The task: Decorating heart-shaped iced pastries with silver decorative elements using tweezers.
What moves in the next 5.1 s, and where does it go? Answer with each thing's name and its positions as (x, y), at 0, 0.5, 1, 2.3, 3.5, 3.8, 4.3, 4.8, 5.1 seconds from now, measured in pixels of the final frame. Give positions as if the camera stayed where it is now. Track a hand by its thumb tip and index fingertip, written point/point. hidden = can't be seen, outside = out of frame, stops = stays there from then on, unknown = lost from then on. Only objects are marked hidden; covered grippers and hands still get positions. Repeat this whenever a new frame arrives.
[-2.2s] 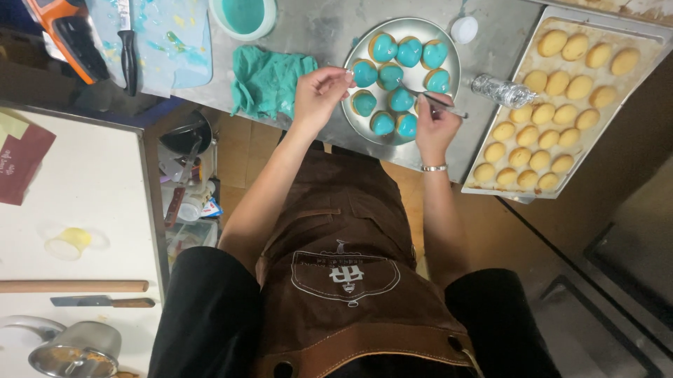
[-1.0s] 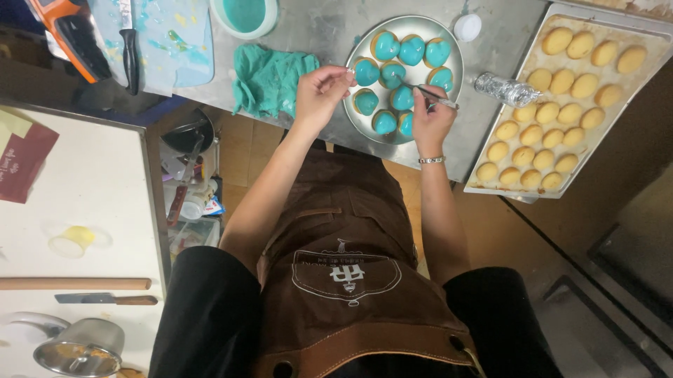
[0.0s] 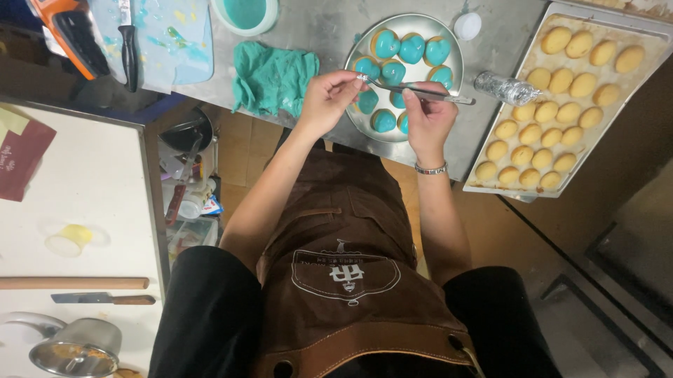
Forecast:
metal tweezers: (423, 92) (429, 90) (414, 89) (416, 100) (476, 86) (476, 86) (478, 83) stops
small piece of silver leaf: (362, 77) (350, 72) (345, 74) (360, 80) (354, 81) (354, 83) stops
left hand: (359, 83)/(365, 79) (348, 77)/(354, 73) (342, 78)/(348, 74) (357, 85)/(363, 81) (348, 83)/(356, 80) (347, 85)/(355, 82) (345, 87)/(354, 83) stops
right hand: (406, 92)/(412, 88) (412, 88)/(416, 85) (397, 86)/(402, 85) (398, 97)/(405, 93) (465, 77)/(469, 78) (463, 76)/(460, 85) (468, 76)/(472, 76) (471, 75)/(466, 81) (471, 76)/(472, 77)

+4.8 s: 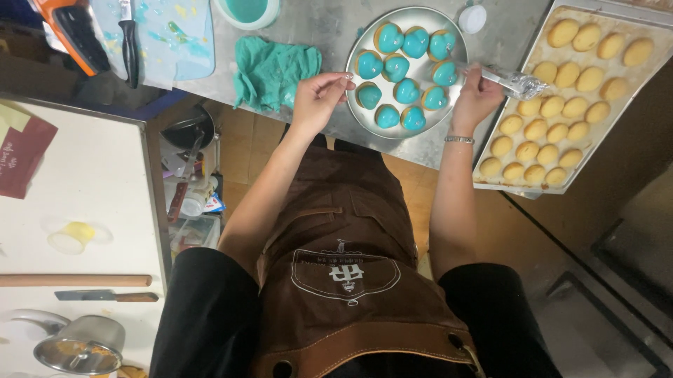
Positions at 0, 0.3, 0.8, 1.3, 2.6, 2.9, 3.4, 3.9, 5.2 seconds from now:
metal tweezers: (486, 73) (487, 76) (488, 76) (493, 73) (458, 104) (451, 114) (443, 113) (448, 115) (460, 135)
small piece of silver leaf: (350, 77) (350, 77) (354, 76) (360, 80) (357, 75) (357, 76) (359, 80) (366, 83) (404, 114)
left hand: (344, 79)/(351, 76) (344, 80)/(351, 77) (347, 80)/(355, 76) (353, 83)/(361, 79) (347, 81)/(357, 76) (346, 83)/(357, 76) (347, 85)/(358, 79) (351, 88)/(363, 83) (394, 119)/(402, 107)
right hand: (476, 65)/(471, 72) (475, 67)/(476, 67) (477, 69)/(480, 68) (481, 62)/(481, 62) (443, 99)/(446, 98) (439, 110)/(442, 109) (433, 110)/(435, 109) (438, 112)/(441, 110) (449, 132)/(451, 132)

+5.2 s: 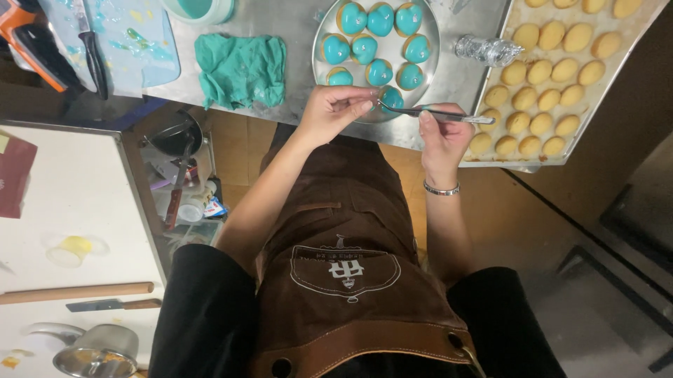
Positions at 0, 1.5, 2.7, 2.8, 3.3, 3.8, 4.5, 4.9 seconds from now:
metal tweezers: (436, 114) (389, 100) (386, 109) (392, 108) (397, 139) (389, 149) (401, 133) (403, 128)
small piece of silver leaf: (376, 99) (300, 71) (306, 76) (308, 77) (315, 101) (322, 129) (346, 95) (346, 96)
left hand: (367, 106)/(374, 91) (290, 71)/(304, 71) (298, 77)/(308, 75) (307, 84)/(309, 76) (318, 121)/(330, 103) (321, 127)/(333, 109) (296, 106)/(343, 93) (298, 103)/(345, 96)
right hand: (424, 113)/(428, 113) (372, 100)/(378, 96) (367, 104)/(375, 95) (374, 104)/(383, 95) (389, 143)/(399, 132) (367, 143)/(377, 140) (384, 127)/(395, 121) (387, 122)/(392, 115)

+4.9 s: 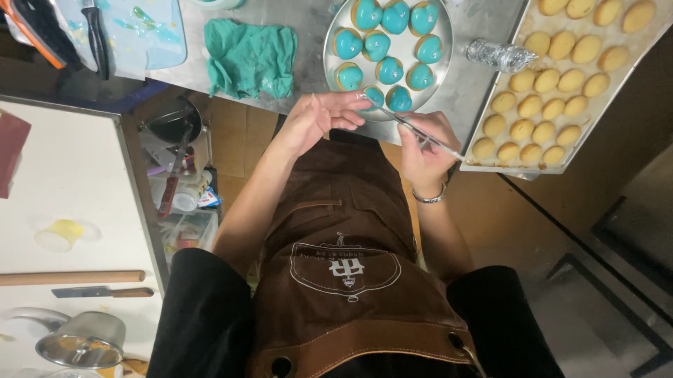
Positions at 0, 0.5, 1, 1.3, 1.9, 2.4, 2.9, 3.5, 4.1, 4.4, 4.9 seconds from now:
metal tweezers: (416, 130) (390, 114) (391, 116) (396, 122) (403, 122) (392, 129) (395, 125) (398, 135) (400, 134) (405, 131) (406, 128)
small piece of silver leaf: (362, 94) (331, 83) (348, 92) (356, 95) (357, 95) (351, 100) (347, 99) (345, 114) stops
left hand: (313, 99)/(359, 94) (299, 78)/(331, 83) (306, 88)/(347, 94) (310, 89)/(354, 94) (337, 99)/(352, 96) (346, 108)/(348, 104) (339, 103)/(344, 97) (341, 111)/(329, 103) stops
right hand: (401, 123)/(407, 117) (373, 108)/(378, 100) (378, 116)/(384, 108) (380, 115)/(386, 109) (385, 116)/(391, 108) (377, 125)/(386, 119) (381, 124)/(390, 115) (383, 134)/(392, 126) (385, 131)/(392, 125) stops

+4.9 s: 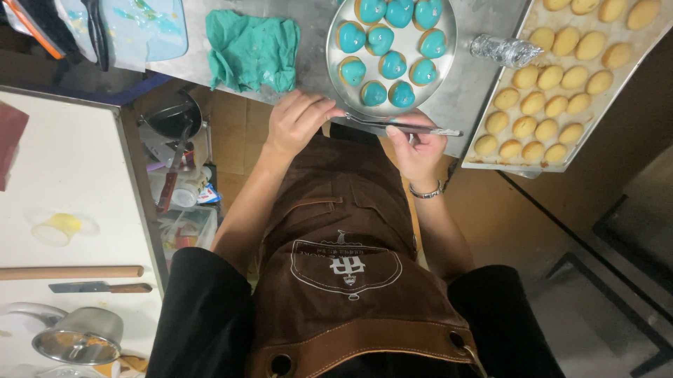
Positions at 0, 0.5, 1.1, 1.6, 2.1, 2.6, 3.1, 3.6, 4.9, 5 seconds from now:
metal tweezers: (406, 126) (411, 117) (395, 102) (517, 119) (561, 98) (564, 104) (568, 107) (525, 131) (407, 111) (407, 111)
clear jar of silver leaf: (503, 51) (503, 51) (503, 51) (503, 51) (503, 51) (520, 59) (513, 56) (509, 55) (499, 50) (500, 48)
left hand: (341, 112)/(330, 103) (339, 112)/(327, 104) (336, 110)/(324, 104) (329, 101)/(326, 97) (358, 99)/(362, 93) (525, 69)/(531, 51) (513, 64)/(520, 49) (503, 57)/(506, 51) (490, 31)/(468, 37) (492, 31)/(468, 38)
right hand: (389, 127)/(395, 121) (396, 115)/(401, 112) (375, 98)/(382, 91) (496, 105)/(507, 106) (549, 86)/(555, 86) (554, 94)/(558, 95) (565, 99)/(563, 101) (520, 123)/(520, 126) (392, 108)/(397, 109) (392, 109)/(398, 109)

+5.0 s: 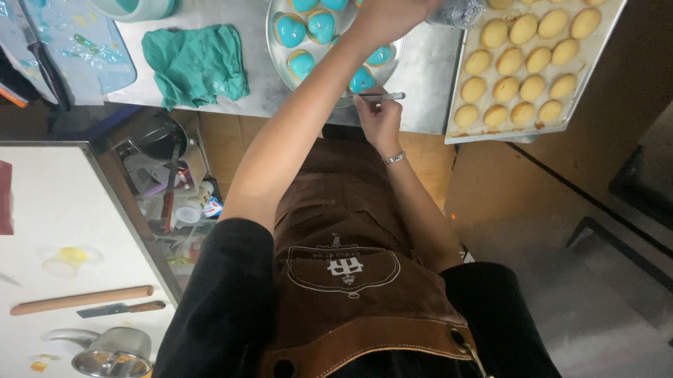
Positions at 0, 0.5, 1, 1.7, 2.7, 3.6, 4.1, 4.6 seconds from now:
metal tweezers: (372, 97) (369, 97) (370, 93) (349, 97) (350, 97) (355, 90) stops
left hand: outside/(422, 7) outside/(415, 6) outside (304, 76)/(296, 79) (304, 77)/(295, 80) (303, 79)/(295, 82) stops
right hand: (356, 97)/(363, 96) (352, 97)/(359, 96) (352, 94)/(358, 90) (328, 97)/(333, 85) (330, 98)/(335, 86) (338, 89)/(343, 84) (331, 88)/(337, 83) (331, 87)/(337, 83)

